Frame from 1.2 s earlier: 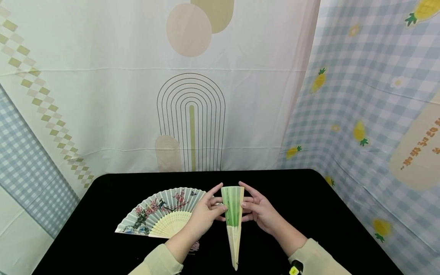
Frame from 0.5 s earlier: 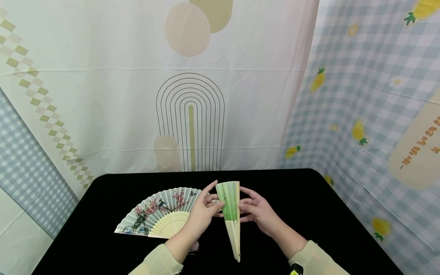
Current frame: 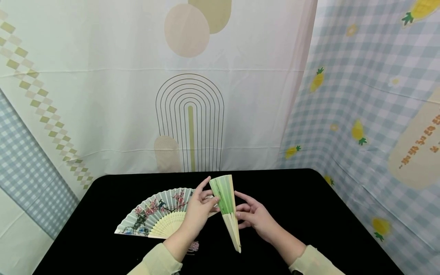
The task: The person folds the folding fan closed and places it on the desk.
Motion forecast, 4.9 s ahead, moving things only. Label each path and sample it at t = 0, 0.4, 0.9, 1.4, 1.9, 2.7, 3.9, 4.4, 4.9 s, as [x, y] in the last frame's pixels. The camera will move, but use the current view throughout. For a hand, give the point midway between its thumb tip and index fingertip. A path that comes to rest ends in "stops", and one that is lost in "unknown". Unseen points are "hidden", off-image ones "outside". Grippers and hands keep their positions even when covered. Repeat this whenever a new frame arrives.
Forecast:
right hand: [236, 201] [235, 207] [235, 208] [233, 209] [232, 212] [231, 216] stops

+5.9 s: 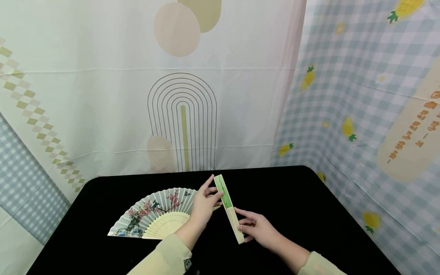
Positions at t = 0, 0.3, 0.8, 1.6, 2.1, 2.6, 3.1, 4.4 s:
green folding fan: [230, 209] [234, 208] [239, 206] [239, 209] [239, 211] stops
left hand: [220, 182] [225, 182] [229, 182] [228, 189] [229, 192] stops
right hand: [237, 217] [242, 216] [246, 213] [246, 215] [246, 217] [246, 217] [246, 221] [246, 222]

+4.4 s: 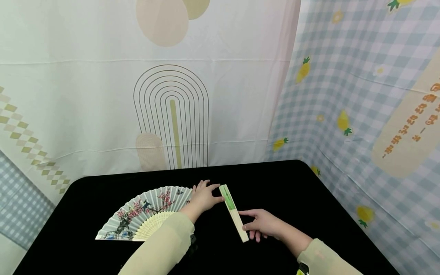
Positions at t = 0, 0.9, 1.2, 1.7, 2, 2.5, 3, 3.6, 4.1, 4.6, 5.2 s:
green folding fan: [234, 212] [233, 215] [230, 233] stops
left hand: [223, 191] [222, 189] [220, 188] [219, 187] [214, 190] [205, 196] [195, 201] [178, 206] [166, 209] [155, 213] [141, 217]
right hand: [240, 220] [241, 220] [242, 219] [244, 212] [241, 209] [234, 206] [225, 204] [219, 203] [210, 203] [207, 202] [205, 201]

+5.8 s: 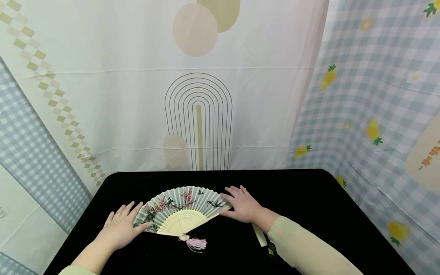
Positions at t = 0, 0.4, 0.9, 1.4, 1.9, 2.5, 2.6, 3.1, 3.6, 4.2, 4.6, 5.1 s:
left hand: [149, 213] [142, 216] [139, 219] [139, 219] [140, 220] stops
right hand: [222, 202] [221, 203] [223, 203] [223, 202] [223, 202] [223, 201] [223, 200] [222, 194] [221, 190] [223, 191] stops

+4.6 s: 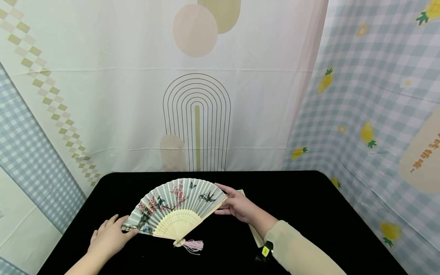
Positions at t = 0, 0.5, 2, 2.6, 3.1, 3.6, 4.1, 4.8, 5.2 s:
floral folding fan with pink tassel: [175, 208] [175, 208] [186, 196] [193, 188] [191, 190] stops
left hand: [136, 222] [135, 224] [140, 205] [141, 193] [141, 193] [142, 191] [145, 190] [152, 189] [152, 188]
right hand: [220, 193] [221, 194] [235, 188] [245, 185] [245, 185] [245, 184] [246, 184] [243, 184] [241, 184]

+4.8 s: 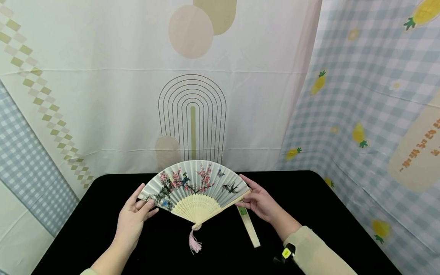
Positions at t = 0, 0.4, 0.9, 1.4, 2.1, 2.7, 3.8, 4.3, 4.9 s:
left hand: [151, 190] [151, 189] [152, 189] [153, 189] [155, 189] [154, 188] [151, 189] [154, 189] [160, 188]

